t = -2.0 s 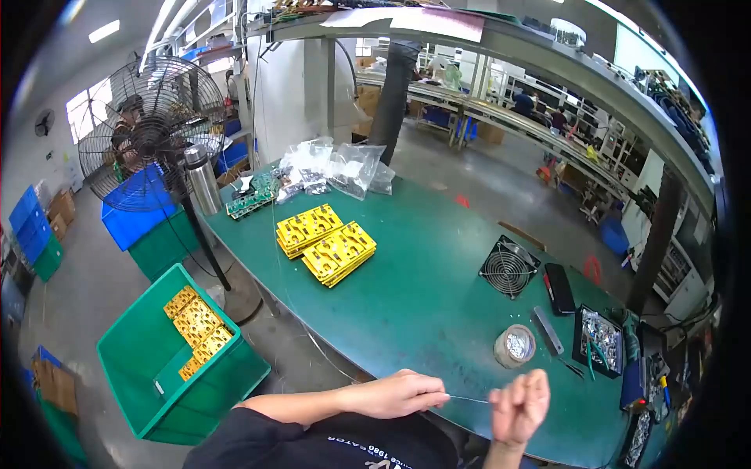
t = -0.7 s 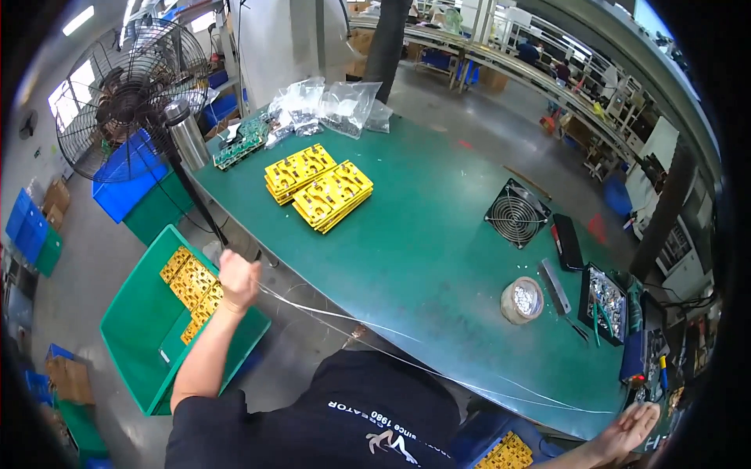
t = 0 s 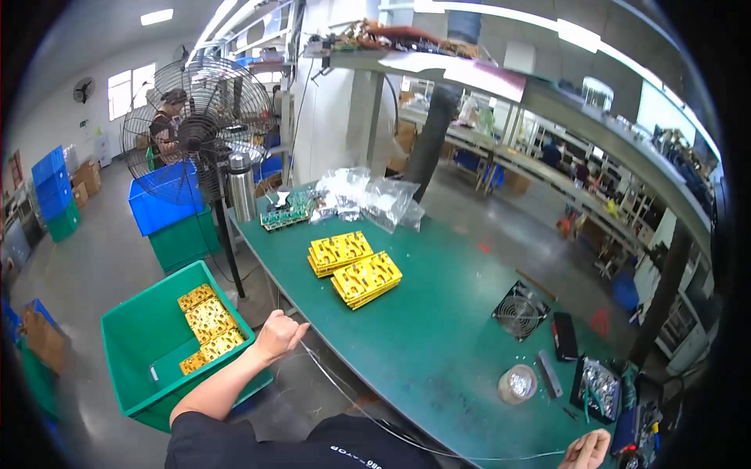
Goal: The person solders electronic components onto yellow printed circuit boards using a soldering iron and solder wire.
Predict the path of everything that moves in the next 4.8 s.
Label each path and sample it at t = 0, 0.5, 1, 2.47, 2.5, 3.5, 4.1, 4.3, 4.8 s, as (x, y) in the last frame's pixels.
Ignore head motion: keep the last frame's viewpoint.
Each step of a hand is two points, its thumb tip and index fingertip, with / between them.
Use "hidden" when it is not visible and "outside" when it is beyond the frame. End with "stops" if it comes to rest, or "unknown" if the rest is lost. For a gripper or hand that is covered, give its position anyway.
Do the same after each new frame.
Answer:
solder wire: (399, 436) (366, 407) (366, 404) (362, 412) (363, 411) (473, 467) (427, 443) (474, 458) (452, 444)
left hand: (306, 328)/(290, 336) (301, 274)/(298, 264) (334, 70)/(308, 67) (377, 37)/(363, 41) (383, 39)/(368, 44) (310, 111)/(299, 126) (295, 363)/(283, 363) (302, 388)/(296, 383) (327, 422)/(327, 414)
right hand: (593, 435)/(591, 435) (589, 436)/(590, 433) (589, 435)/(589, 432) (587, 436)/(587, 434) (586, 436)/(586, 434) (590, 444)/(589, 442) (577, 437)/(573, 436) (564, 433)/(561, 435) (516, 417)/(515, 415)

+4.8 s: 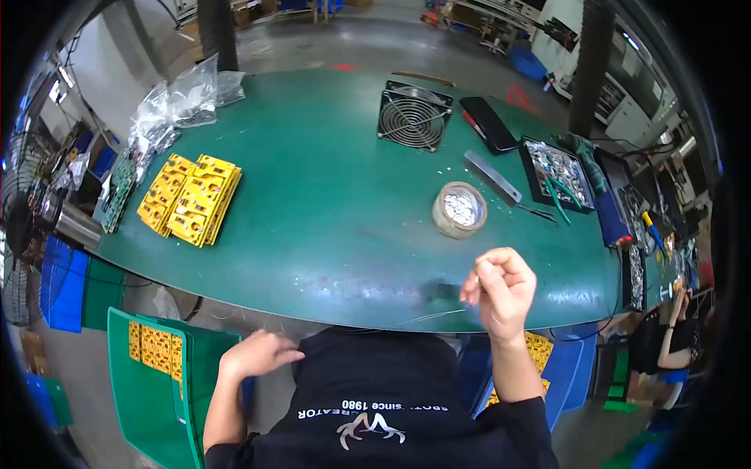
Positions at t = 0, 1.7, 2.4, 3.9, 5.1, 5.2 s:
solder wire: (425, 317) (183, 222) (253, 259) (370, 286) (385, 274) (388, 275)
yellow circuit board: (202, 198) (203, 195) (287, 226) (392, 278) stops
blue and yellow soldering iron: (650, 226) (650, 226) (644, 270) (460, 316) (455, 338) (454, 339)
left hand: (297, 359)/(293, 349) (211, 230)/(177, 204) (283, 273)/(254, 239) (375, 304)/(385, 284) (385, 290)/(392, 278) (385, 291)/(393, 277)

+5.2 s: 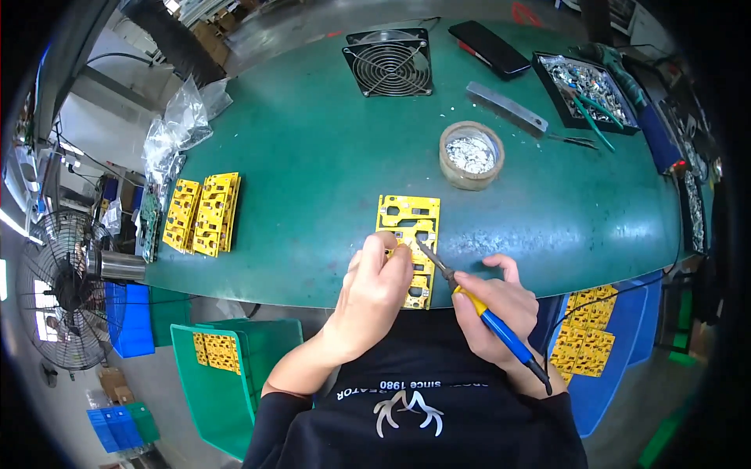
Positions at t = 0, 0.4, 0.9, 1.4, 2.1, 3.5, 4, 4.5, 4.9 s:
solder wire: (402, 246) (404, 245) (393, 241) (391, 247) (390, 221) (392, 237) (409, 274) stops
yellow circuit board: (407, 250) (406, 251) (405, 251) (404, 251) (405, 225) stops
blue and yellow soldering iron: (483, 313) (481, 305) (475, 307) (472, 312) (484, 284) (514, 272) (495, 334) (488, 332) (484, 329)
left hand: (403, 264)/(407, 249) (406, 261)/(407, 248) (396, 265)/(403, 243) (386, 279)/(402, 242) (396, 243)/(398, 214) (383, 247)/(384, 237) (405, 291)/(405, 279) (407, 291)/(408, 279) (408, 290)/(407, 273)
right hand: (460, 295)/(459, 277) (454, 288)/(456, 272) (447, 289)/(449, 274) (450, 293)/(449, 278) (454, 268)/(458, 251) (480, 255)/(486, 235) (467, 313)/(467, 299) (463, 314)/(461, 305) (459, 313)/(456, 303)

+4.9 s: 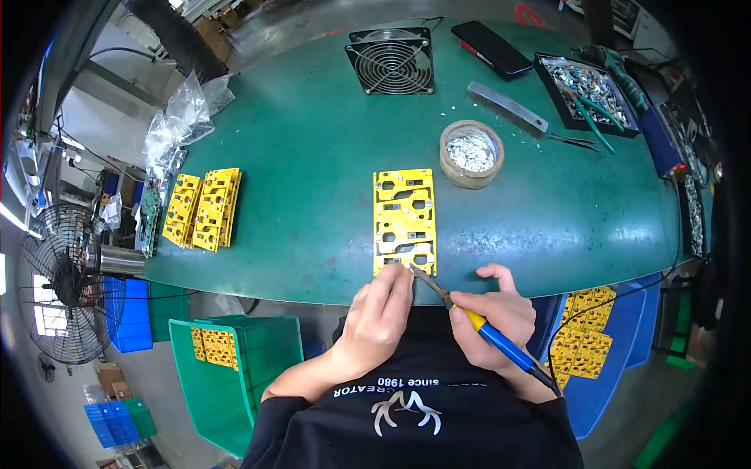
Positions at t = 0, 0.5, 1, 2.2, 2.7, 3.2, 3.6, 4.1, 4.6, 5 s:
solder wire: (407, 266) (394, 267) (402, 275) (380, 255) (403, 246) (404, 246) (391, 243) (389, 245) (383, 234) (401, 271)
yellow circuit board: (405, 223) (405, 222) (397, 228) (407, 254) (407, 254) (407, 254) (405, 254) (405, 252) (398, 222) (399, 224)
blue and yellow soldering iron: (482, 327) (480, 332) (508, 321) (495, 314) (483, 314) (474, 310) (472, 312) (483, 312) (493, 320) (480, 333)
left hand: (406, 287)/(406, 270) (376, 297)/(401, 261) (409, 298)/(413, 272) (377, 265)/(373, 256) (401, 269)/(405, 254) (401, 275)/(405, 252) (390, 279)/(400, 244) (389, 281)/(400, 238) (388, 249)/(386, 230) (396, 289)/(395, 275)
right hand: (457, 310)/(455, 301) (453, 314)/(453, 303) (479, 302)/(480, 290) (469, 293)/(470, 281) (458, 296)/(458, 284) (448, 290)/(451, 277) (446, 293)/(449, 281) (456, 291)/(458, 280) (466, 299)/(466, 287) (456, 314)/(453, 305)

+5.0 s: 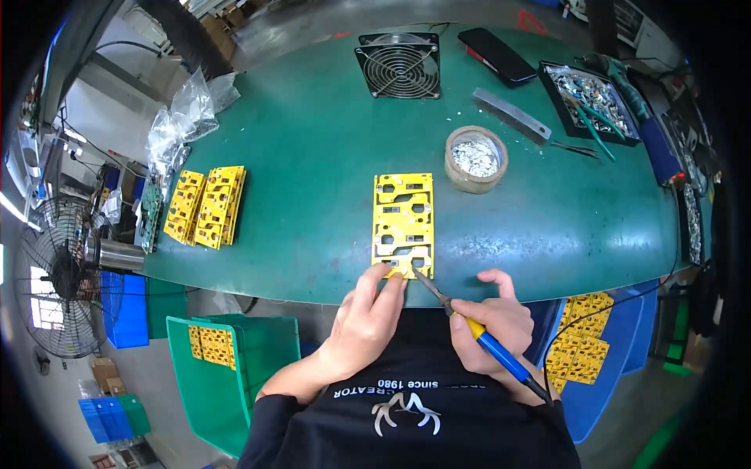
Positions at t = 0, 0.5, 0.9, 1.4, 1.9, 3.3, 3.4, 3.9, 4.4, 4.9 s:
solder wire: (404, 273) (405, 269) (391, 266) (393, 267) (427, 280) hidden hidden hidden (385, 262) (406, 245)
yellow circuit board: (402, 226) (402, 226) (402, 226) (403, 224) (410, 233) (608, 232) stops
yellow circuit board: (218, 206) (218, 206) (218, 206) (218, 206) (218, 206) (311, 220) (322, 224) (399, 243) (410, 249) (412, 250)
blue and yellow soldering iron: (481, 335) (480, 333) (475, 332) (474, 333) hidden (622, 279) (622, 278) (519, 293) (457, 297) (507, 275)
left hand: (398, 291)/(398, 276) (403, 288)/(407, 274) (392, 294)/(398, 267) (376, 296)/(404, 264) (423, 304)/(433, 283) (305, 252)/(271, 229) (322, 259)/(288, 233) (383, 279)/(368, 253) (384, 269)/(378, 270) (398, 260)/(401, 250)
right hand: (457, 317)/(455, 307) (455, 315)/(453, 305) (449, 313)/(448, 303) (449, 316)/(450, 305) (467, 296)/(474, 278) (600, 268)/(635, 251) (601, 268)/(634, 250) (487, 288)/(510, 251) (433, 297)/(436, 265) (486, 259)/(499, 229)

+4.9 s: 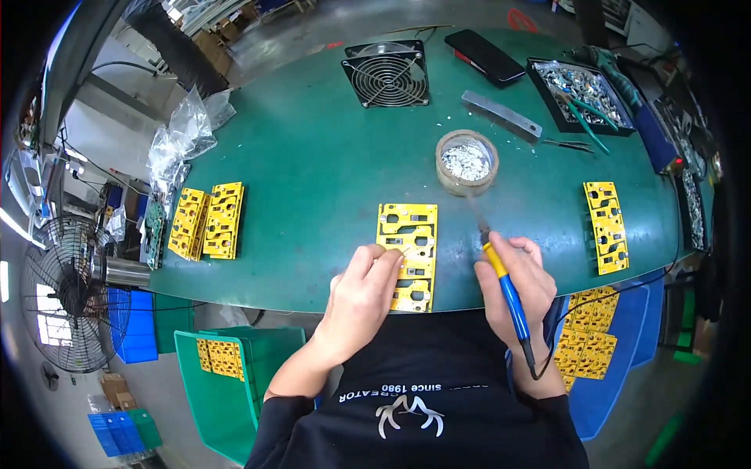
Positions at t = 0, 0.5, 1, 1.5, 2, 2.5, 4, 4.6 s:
solder wire: (402, 252) (404, 248) (399, 248) (388, 252) (385, 254) (376, 244) (385, 269) (385, 270)
yellow circuit board: (406, 257) (406, 257) (406, 257) (406, 257) (404, 254) (397, 229) stops
blue and yellow soldering iron: (503, 277) (481, 303) (475, 303) (470, 314) (486, 312) (484, 326) (467, 333) (468, 338)
left hand: (395, 267)/(398, 257) (400, 273)/(402, 253) (401, 269)/(404, 250) (386, 287)/(401, 245) (386, 287)/(399, 243) (383, 260)/(383, 245) (382, 294)/(394, 271) (370, 301)/(397, 266)
right hand: (482, 261)/(493, 231) (457, 293)/(458, 273) (451, 293)/(451, 276) (447, 302)/(447, 284) (464, 299)/(464, 281) (462, 313)/(458, 297) (443, 321)/(440, 305) (444, 323)/(443, 310)

